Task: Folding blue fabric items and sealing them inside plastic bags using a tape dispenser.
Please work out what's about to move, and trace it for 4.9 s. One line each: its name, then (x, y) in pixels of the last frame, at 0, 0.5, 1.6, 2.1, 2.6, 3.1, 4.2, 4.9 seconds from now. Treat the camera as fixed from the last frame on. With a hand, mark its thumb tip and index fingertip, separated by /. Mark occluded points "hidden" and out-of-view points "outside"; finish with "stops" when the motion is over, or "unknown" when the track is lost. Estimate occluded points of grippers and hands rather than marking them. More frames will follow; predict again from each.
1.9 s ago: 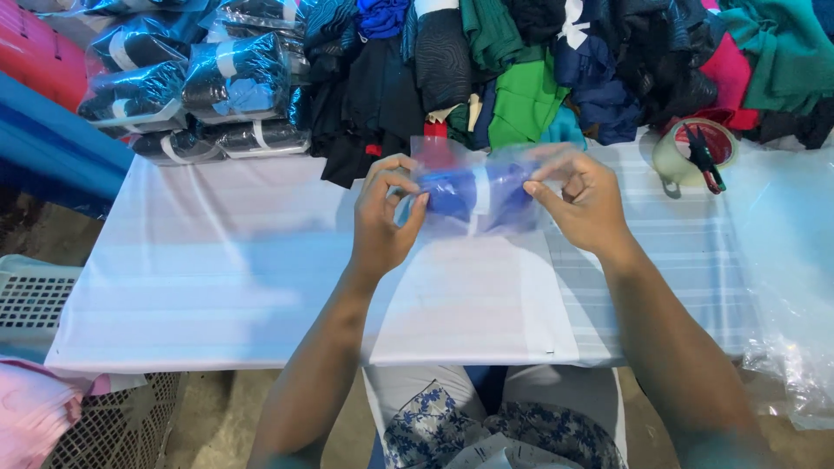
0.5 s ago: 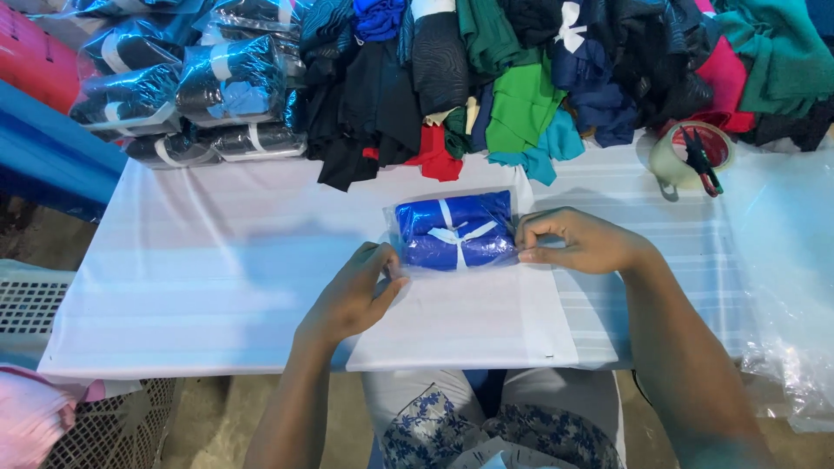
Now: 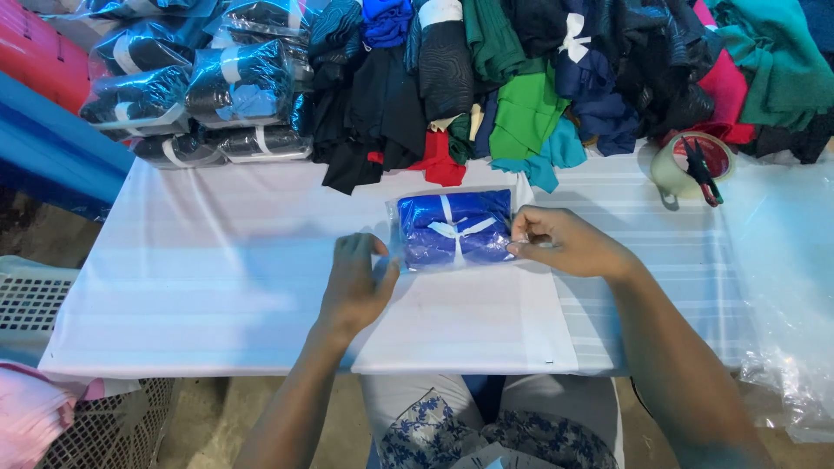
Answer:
blue fabric bundle in clear plastic bag: (453, 229) (438, 221) (408, 209) stops
roll of clear tape with red core: (691, 165) (691, 165) (691, 165) (691, 165) (689, 160) (627, 144) (536, 211) (518, 211)
black thread snips: (701, 171) (701, 171) (701, 171) (701, 171) (709, 145) (678, 151) (641, 183) (587, 198)
left hand: (394, 261)/(385, 260) (492, 274)/(508, 217) (559, 243)/(563, 193) (560, 237)/(551, 204) (552, 231)/(554, 208) (563, 222)/(549, 177) (540, 236)/(534, 175) (525, 234)/(525, 175)
right hand: (512, 247)/(518, 247) (507, 237)/(495, 234) (646, 150)/(732, 151) (646, 158)/(736, 141) (667, 158)/(739, 136) (622, 161)/(646, 150) (593, 173)/(597, 176) (518, 194)/(541, 193)

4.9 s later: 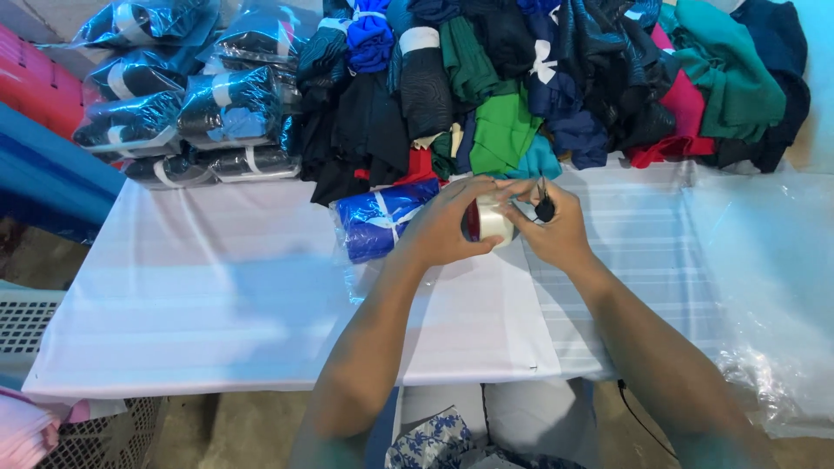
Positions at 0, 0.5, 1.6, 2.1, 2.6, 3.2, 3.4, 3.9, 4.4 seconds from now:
roll of clear tape with red core: (490, 220) (490, 226) (502, 248) (500, 248) (502, 253) (502, 251) (501, 252) (499, 250) (499, 244)
black thread snips: (543, 203) (548, 211) (574, 207) (567, 220) (570, 205) (558, 187) (557, 183) (575, 180) (570, 202)
left hand: (499, 242)/(497, 187) (509, 235)/(509, 196) (521, 240)/(520, 183) (515, 240)/(510, 197) (524, 244)/(510, 166) (527, 246)/(525, 174) (526, 252)/(529, 193) (526, 259)/(526, 204) (524, 259)/(524, 200)
right hand: (490, 204)/(512, 203) (495, 198)/(530, 217) (516, 185)/(556, 214) (507, 189)/(552, 223) (512, 187)/(556, 213) (513, 187)/(540, 195) (525, 186)/(535, 174) (578, 163)/(561, 180) (559, 202)/(554, 206)

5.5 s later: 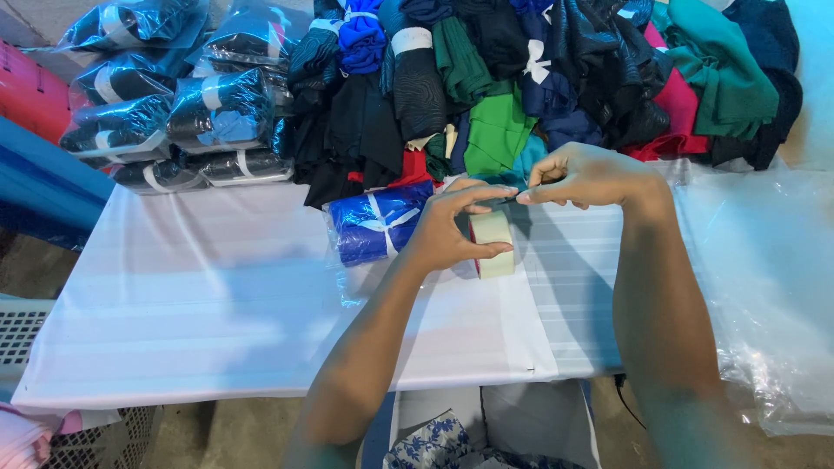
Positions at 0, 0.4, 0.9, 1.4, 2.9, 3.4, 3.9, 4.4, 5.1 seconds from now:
roll of clear tape with red core: (491, 244) (490, 243) (492, 245) (492, 245) (492, 250) (488, 250) (486, 245) (508, 217) (551, 195)
black thread snips: (521, 195) (517, 196) (515, 201) (514, 202) (502, 205) (534, 187) (506, 190) (529, 165) (586, 143)
strip of clear tape: hidden hidden hidden hidden hidden (483, 178) (463, 160) (446, 143) (424, 140)
left hand: (514, 246)/(512, 190) (510, 247)/(510, 190) (512, 249)/(512, 192) (512, 252)/(513, 192) (512, 255)/(507, 172) (508, 248)/(487, 150) (498, 222)/(468, 138) (477, 189)/(448, 127) (471, 186)/(426, 130)
right hand: (529, 201)/(536, 206) (522, 204)/(528, 212) (516, 203)/(526, 211) (514, 202)/(531, 214) (508, 216)/(523, 224) (524, 176)/(539, 205) (491, 232)/(483, 189) (505, 196)/(523, 184) (548, 172)/(563, 162)

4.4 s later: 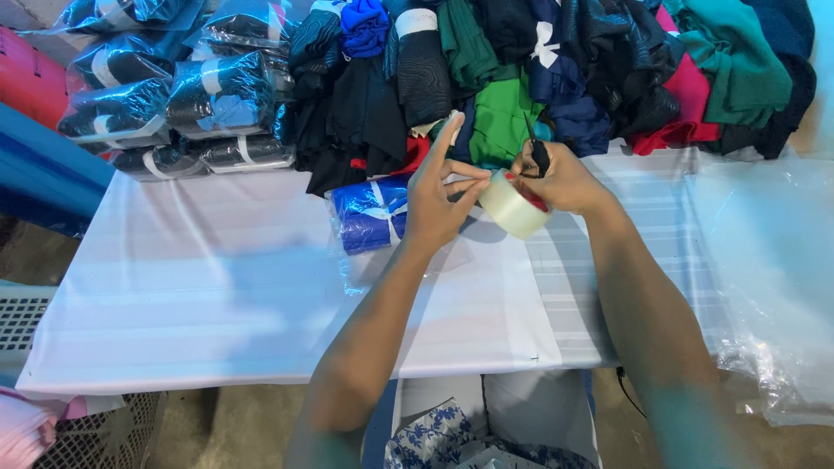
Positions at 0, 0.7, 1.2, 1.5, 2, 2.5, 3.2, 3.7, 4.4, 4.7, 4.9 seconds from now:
blue fabric bundle in clear plastic bag: (383, 214) (383, 214) (383, 214) (383, 214) (383, 214) (384, 222) (383, 272) (435, 311) (462, 344) stops
roll of clear tape with red core: (515, 205) (559, 183) (617, 199) (607, 203) (614, 199) stops
black thread snips: (537, 151) (596, 129) (637, 145) (613, 180) (626, 198) stops
strip of clear tape: (452, 128) (429, 125) (469, 148) (465, 145) hidden hidden hidden hidden hidden hidden (471, 193)
left hand: (483, 175)/(455, 110) (477, 173)/(432, 114) (486, 192)/(473, 134) (478, 185)/(468, 133) (458, 220)/(478, 171) (427, 232)/(446, 173) (353, 257)/(297, 172) (406, 273)/(411, 223) (446, 261)/(453, 209) (457, 229)/(456, 176) (455, 224)/(448, 176)
right hand: (511, 184)/(530, 172) (556, 159)/(571, 149) (626, 177)/(634, 166) (598, 182)/(638, 180) (526, 207)/(535, 182) (419, 315)/(426, 274) (489, 252)/(487, 231) (463, 240)/(477, 223) (446, 250)/(447, 223) (466, 229)/(461, 206) (491, 201)/(492, 176)

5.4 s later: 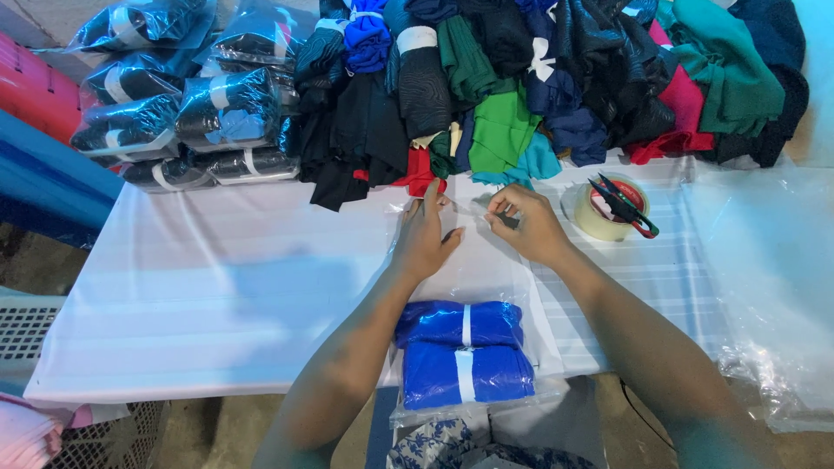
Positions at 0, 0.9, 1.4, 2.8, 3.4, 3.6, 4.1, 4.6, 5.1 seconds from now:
strip of clear tape: (467, 207) (462, 212) (469, 224) (448, 209) (437, 207) (447, 210) (444, 215) stops
left hand: (457, 227)/(438, 181) (455, 223)/(444, 179) (465, 226)/(466, 187) (428, 219)/(412, 161) (406, 223)/(393, 172) (432, 248)/(441, 200) (438, 238)/(444, 205) stops
right hand: (491, 219)/(488, 209) (483, 236)/(480, 235) (481, 237)/(476, 233) (469, 229)/(463, 220) (468, 230)/(461, 212) (468, 228)/(461, 211) (467, 230)/(459, 212) (465, 244)/(460, 217) (459, 245)/(463, 247)

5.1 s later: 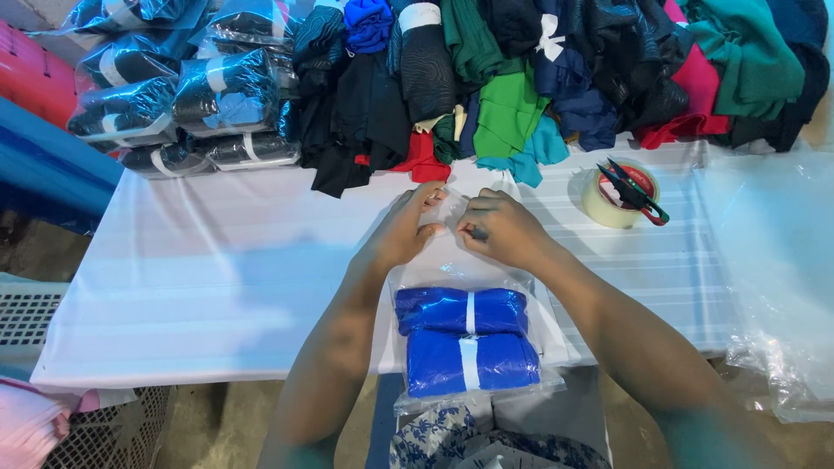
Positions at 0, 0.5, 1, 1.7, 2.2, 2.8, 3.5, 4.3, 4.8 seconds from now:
strip of clear tape: (451, 205) (447, 202) (445, 199) (446, 197) (461, 191) (458, 194) stops
left hand: (440, 229)/(444, 188) (441, 230)/(445, 186) (428, 211)/(435, 176) (430, 209)/(446, 177) (448, 192)/(465, 168) (451, 205)/(467, 165) (462, 211)/(470, 159) (467, 221)/(470, 164) (466, 218)/(465, 153)
right hand: (463, 232)/(467, 234) (463, 226)/(456, 218) (457, 229)/(454, 196) (457, 228)/(456, 196) (458, 229)/(464, 193) (470, 225)/(467, 217) (472, 226)/(478, 214) (471, 187)/(467, 179) (472, 192)/(471, 193)

